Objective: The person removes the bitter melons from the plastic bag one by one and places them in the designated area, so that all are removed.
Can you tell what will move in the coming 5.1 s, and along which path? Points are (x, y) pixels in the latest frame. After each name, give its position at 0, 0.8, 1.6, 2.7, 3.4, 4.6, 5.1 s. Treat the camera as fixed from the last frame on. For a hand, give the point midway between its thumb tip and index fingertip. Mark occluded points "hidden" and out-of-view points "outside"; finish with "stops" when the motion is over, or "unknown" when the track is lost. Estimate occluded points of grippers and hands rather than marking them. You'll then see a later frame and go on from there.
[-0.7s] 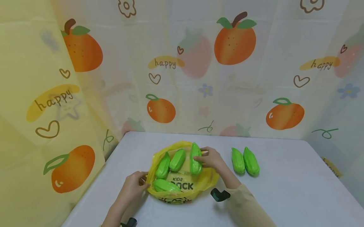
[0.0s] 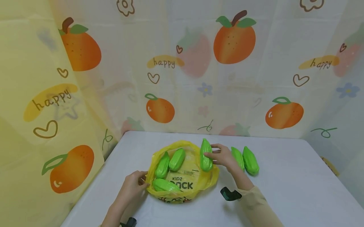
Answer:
green bitter melon: (206, 156) (220, 153) (235, 151) (253, 153) (262, 156) (266, 162) (264, 162)
right hand: (204, 149) (218, 148) (232, 145) (251, 147) (260, 149) (265, 155) (262, 156)

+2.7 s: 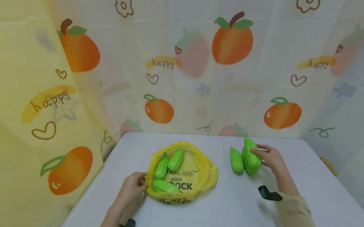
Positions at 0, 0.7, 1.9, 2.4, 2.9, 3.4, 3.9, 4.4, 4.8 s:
green bitter melon: (251, 153) (261, 155) (265, 162) stops
right hand: (249, 147) (259, 149) (264, 155) (261, 156) (261, 156) (262, 156) (261, 156) (265, 157) (264, 158)

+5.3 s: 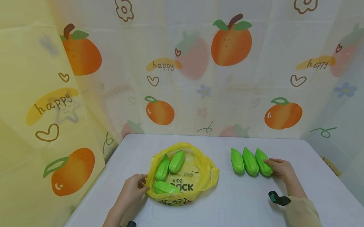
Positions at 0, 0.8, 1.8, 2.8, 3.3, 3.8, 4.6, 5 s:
right hand: (263, 159) (260, 150) (222, 149) (187, 163) (176, 174) (171, 186) (169, 191) (170, 191)

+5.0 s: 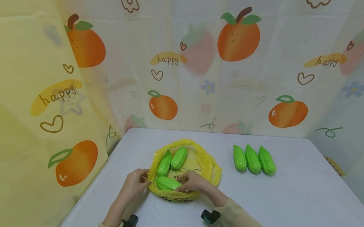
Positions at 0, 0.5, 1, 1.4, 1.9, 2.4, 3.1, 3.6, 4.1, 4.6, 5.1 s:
green bitter melon: (169, 184) (171, 184) (173, 181) (178, 174) (183, 168) (192, 164) (205, 161) (213, 163) (219, 165) (227, 171) (234, 180)
right hand: (172, 186) (174, 185) (177, 181) (180, 176) (185, 171) (194, 167) (206, 165) (214, 166) (221, 169) (228, 175) (235, 184)

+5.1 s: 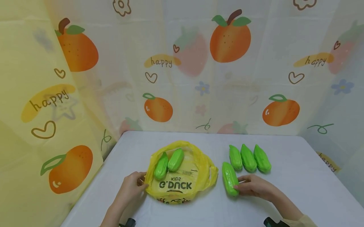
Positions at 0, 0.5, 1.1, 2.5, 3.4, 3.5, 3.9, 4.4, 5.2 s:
green bitter melon: (230, 179) (237, 185) (242, 187) (240, 188) stops
right hand: (231, 183) (240, 188) (245, 189) (243, 189) (247, 182) (247, 179) (243, 167) (224, 157) (197, 152)

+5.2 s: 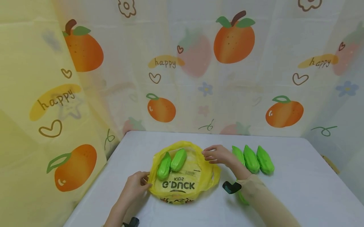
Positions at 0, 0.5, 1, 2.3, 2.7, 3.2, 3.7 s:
right hand: (200, 152) (188, 153) (183, 155) (176, 158) (176, 158) (176, 160) (180, 163)

